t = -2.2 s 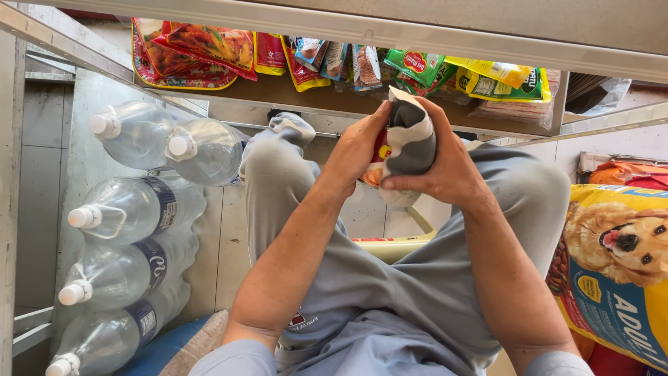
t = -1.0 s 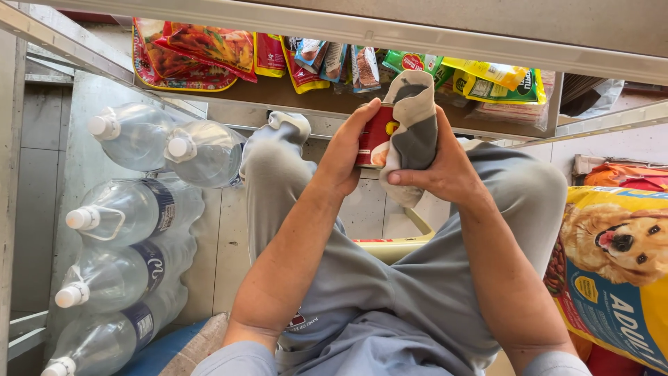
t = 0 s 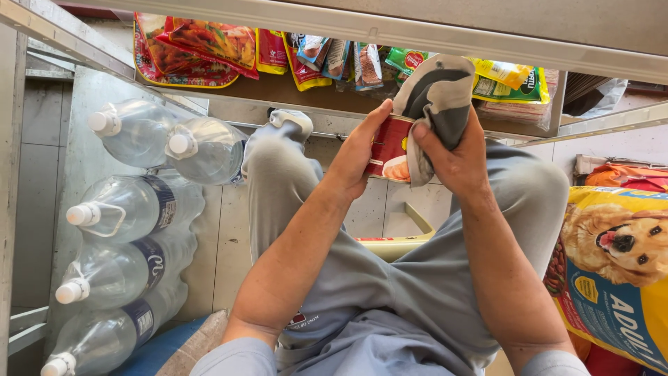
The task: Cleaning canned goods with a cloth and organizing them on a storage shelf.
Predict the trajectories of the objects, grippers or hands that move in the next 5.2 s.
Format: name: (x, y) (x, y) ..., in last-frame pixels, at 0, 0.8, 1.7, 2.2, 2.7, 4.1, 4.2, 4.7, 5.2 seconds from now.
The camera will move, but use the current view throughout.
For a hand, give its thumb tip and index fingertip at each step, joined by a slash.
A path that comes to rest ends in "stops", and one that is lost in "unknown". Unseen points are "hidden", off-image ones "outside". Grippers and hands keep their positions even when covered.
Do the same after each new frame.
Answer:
red beef loaf can: (391, 148) (382, 148) (379, 151) (385, 153) (389, 163) (389, 162) (387, 160) (394, 169) (384, 155)
grey and white cloth: (438, 110) (413, 132) (414, 136) (423, 128) (425, 129) (430, 123) (413, 139) (457, 111) (422, 127)
left hand: (385, 102)/(397, 123) (371, 97)/(391, 118) (370, 101)/(395, 123) (375, 105)/(394, 122) (405, 118)/(405, 123) (399, 117)/(392, 118) (391, 111)/(389, 118) (406, 125)/(403, 124) (383, 110)/(393, 110)
right hand: (401, 137)/(423, 112) (380, 181)/(408, 106) (384, 187)/(419, 102) (391, 165)/(415, 110) (392, 153)/(413, 119) (401, 158)/(418, 116) (384, 195)/(411, 111) (459, 104)/(455, 108) (387, 183)/(427, 94)

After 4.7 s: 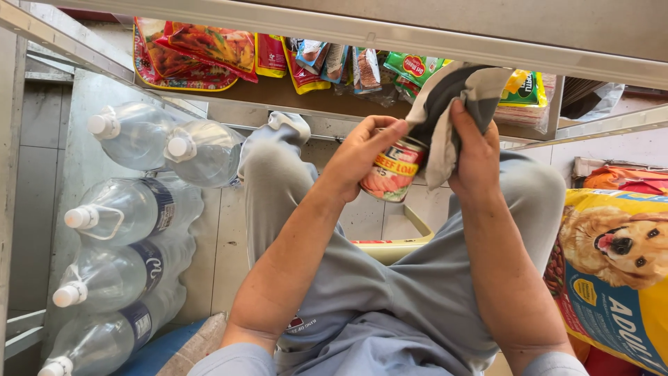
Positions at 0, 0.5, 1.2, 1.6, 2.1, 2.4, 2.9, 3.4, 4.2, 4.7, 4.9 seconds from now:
red beef loaf can: (392, 169) (382, 155) (385, 158) (397, 167) (381, 151) (384, 158) (381, 160) (395, 160) (376, 154) (373, 168) (387, 164)
grey and white cloth: (455, 111) (420, 127) (415, 135) (449, 113) (422, 129) (426, 120) (415, 131) (442, 111) (409, 134) (416, 133) (440, 115)
left hand: (404, 125)/(401, 123) (381, 110)/(391, 110) (389, 114)/(386, 115) (399, 121)/(399, 119) (376, 105)/(390, 117) (382, 110)/(387, 119) (387, 109)/(389, 120) (402, 122)/(390, 116) (374, 107)/(382, 109) (387, 120)/(386, 110) (394, 122)/(391, 113)
right hand: (457, 104)/(453, 108) (385, 183)/(425, 93) (383, 195)/(409, 105) (447, 107)/(445, 112) (397, 185)/(431, 95) (390, 150)/(411, 112) (379, 186)/(406, 112) (446, 105)/(438, 113) (375, 190)/(402, 106) (377, 170)/(405, 119) (417, 117)/(426, 127)

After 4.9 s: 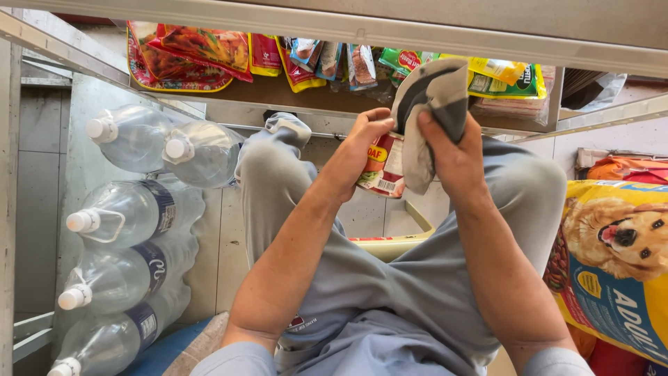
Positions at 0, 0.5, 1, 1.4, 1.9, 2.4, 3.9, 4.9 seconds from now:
red beef loaf can: (383, 164) (371, 145) (378, 149) (379, 152) (395, 149) (386, 129) (374, 119) (380, 125)
grey and white cloth: (434, 113) (414, 123) (408, 129) (407, 133) (448, 116) (436, 114) (467, 119) (412, 139)
left hand: (388, 122)/(386, 112) (359, 100)/(378, 112) (379, 110)/(374, 105) (377, 107)/(378, 110) (413, 160)/(393, 111) (400, 158)/(387, 98) (411, 146)/(377, 89) (411, 156)/(400, 105)
right hand: (411, 116)/(420, 125) (395, 169)/(417, 97) (375, 183)/(400, 106) (369, 182)/(393, 117) (467, 95)/(446, 100) (430, 133)/(434, 106) (486, 120)/(486, 117) (410, 164)/(391, 142)

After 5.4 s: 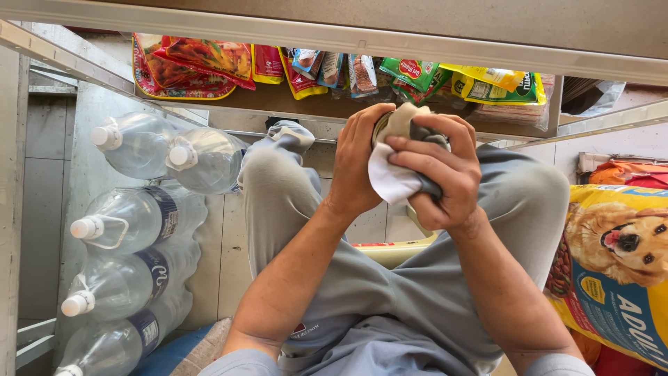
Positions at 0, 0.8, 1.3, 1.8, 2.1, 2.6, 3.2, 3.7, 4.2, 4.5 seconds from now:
red beef loaf can: (383, 133) (383, 147) (390, 141) (393, 146) (393, 141) (389, 144) (385, 155) (387, 158) (382, 159) (388, 141)
grey and white cloth: (407, 155) (413, 140) (439, 164) (464, 139) (462, 136) (418, 143) (409, 143) (413, 145) (407, 143) (422, 149)
left hand: (412, 162)/(395, 108) (410, 162)/(393, 111) (406, 163)/(389, 110) (416, 159)/(390, 108) (410, 155)/(380, 102) (405, 156)/(398, 106) (409, 163)/(402, 109) (411, 167)/(403, 111) (411, 172)/(400, 114) (405, 168)/(393, 111)
right hand: (412, 174)/(387, 157) (414, 162)/(397, 142) (449, 175)/(428, 158) (520, 101)/(491, 94) (486, 118)/(485, 109) (408, 163)/(401, 123) (413, 161)/(391, 134) (415, 158)/(392, 134) (410, 172)/(386, 136) (419, 172)/(396, 144)

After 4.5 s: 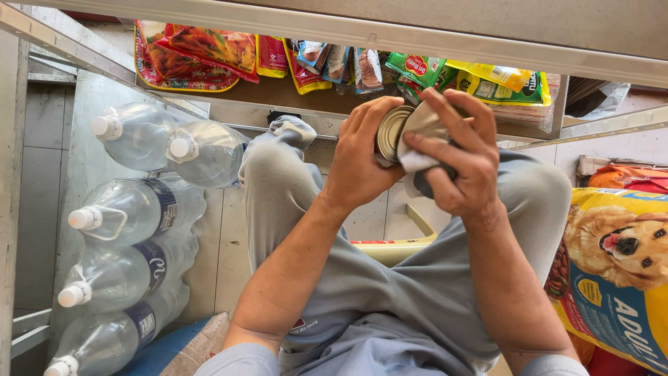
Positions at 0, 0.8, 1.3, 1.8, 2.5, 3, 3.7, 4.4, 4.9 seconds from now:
red beef loaf can: (394, 136) (396, 138) (398, 140) (399, 137) (398, 150) (397, 157) (398, 150) stops
grey and white cloth: (428, 144) (431, 128) (470, 133) (456, 132) (425, 142) (430, 146) (429, 151) (441, 147) (437, 153)
left hand: (410, 163)/(400, 105) (405, 167)/(402, 105) (423, 158)/(398, 105) (416, 153)/(394, 104) (403, 166)/(417, 115) (405, 163)/(422, 113) (400, 165)/(416, 112) (401, 173)/(419, 112) (398, 178)/(417, 116)
right hand: (424, 168)/(402, 138) (429, 153)/(408, 118) (503, 109)/(492, 103) (502, 116)/(493, 95) (415, 130)/(438, 87) (414, 134)/(438, 92) (391, 158)/(417, 99) (416, 132)/(441, 93) (402, 171)/(429, 101)

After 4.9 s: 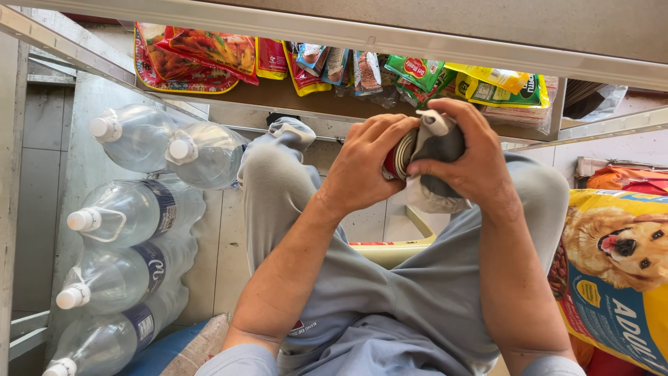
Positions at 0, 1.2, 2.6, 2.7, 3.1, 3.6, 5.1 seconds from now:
red beef loaf can: (402, 155) (388, 135) (404, 165) (400, 167) (407, 163) stops
grey and white cloth: (438, 157) (482, 136) (436, 148) (433, 155) (439, 154) (438, 154) (446, 153)
left hand: (400, 181)/(419, 120) (416, 149)/(383, 100) (417, 178)/(428, 124) (417, 177)/(427, 125) (418, 179)/(431, 124) (414, 180)/(429, 126) (415, 186)/(434, 127)
right hand: (404, 175)/(431, 105) (472, 115)/(473, 91) (405, 160)/(423, 107) (400, 182)/(413, 119) (413, 178)/(421, 117) (411, 179)/(417, 118) (424, 168)/(429, 109)

